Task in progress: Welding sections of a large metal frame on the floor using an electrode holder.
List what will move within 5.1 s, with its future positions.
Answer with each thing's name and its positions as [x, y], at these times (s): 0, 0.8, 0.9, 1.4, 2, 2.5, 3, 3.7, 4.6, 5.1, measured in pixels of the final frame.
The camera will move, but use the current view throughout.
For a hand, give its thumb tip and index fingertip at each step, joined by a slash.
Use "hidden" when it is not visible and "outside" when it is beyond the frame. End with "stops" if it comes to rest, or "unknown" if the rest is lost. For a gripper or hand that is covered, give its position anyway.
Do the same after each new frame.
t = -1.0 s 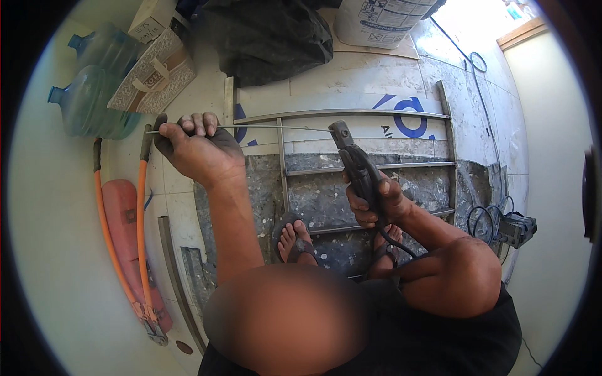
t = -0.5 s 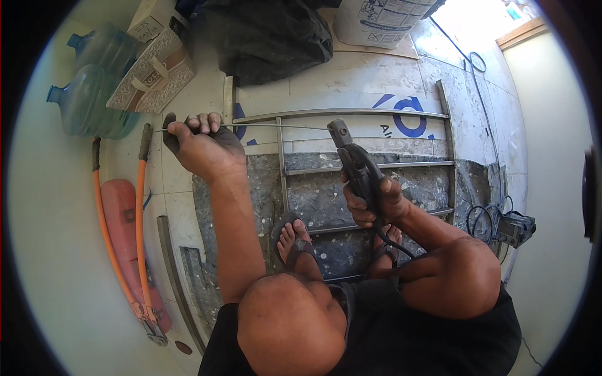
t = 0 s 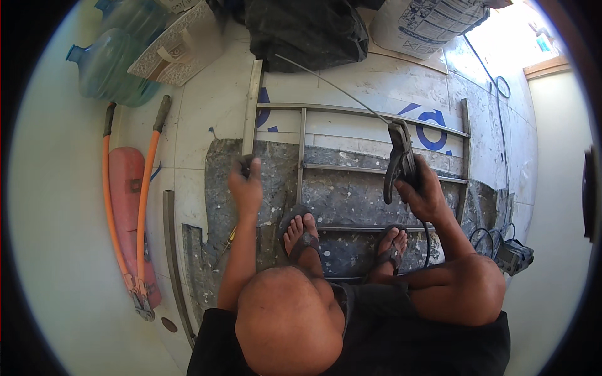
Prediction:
black electrode holder: [401, 158] [346, 158] [346, 158] [343, 165] [340, 159] [340, 160] [340, 159] [347, 155] [352, 152] [355, 150]
thin welding rod: [333, 86] [294, 117] [294, 117] [294, 126] [289, 118] [289, 120] [290, 118] [296, 114] [300, 110] [302, 108]
left hand: [258, 159]/[255, 160] [322, 215]/[312, 207] stops
right hand: [399, 184]/[403, 160] [355, 177]/[359, 156] [354, 177]/[358, 156] [352, 182]/[355, 161] [349, 179]/[353, 159] stops

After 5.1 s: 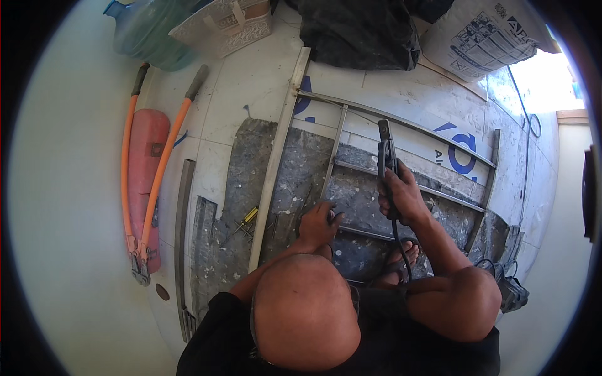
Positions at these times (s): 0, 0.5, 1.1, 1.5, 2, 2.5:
black electrode holder: [387, 158] [372, 167] [372, 171] [368, 172] stops
thin welding rod: [342, 106] [330, 115] stops
right hand: [378, 178]/[382, 174] [376, 187]/[383, 170] [375, 193]/[382, 177] stops

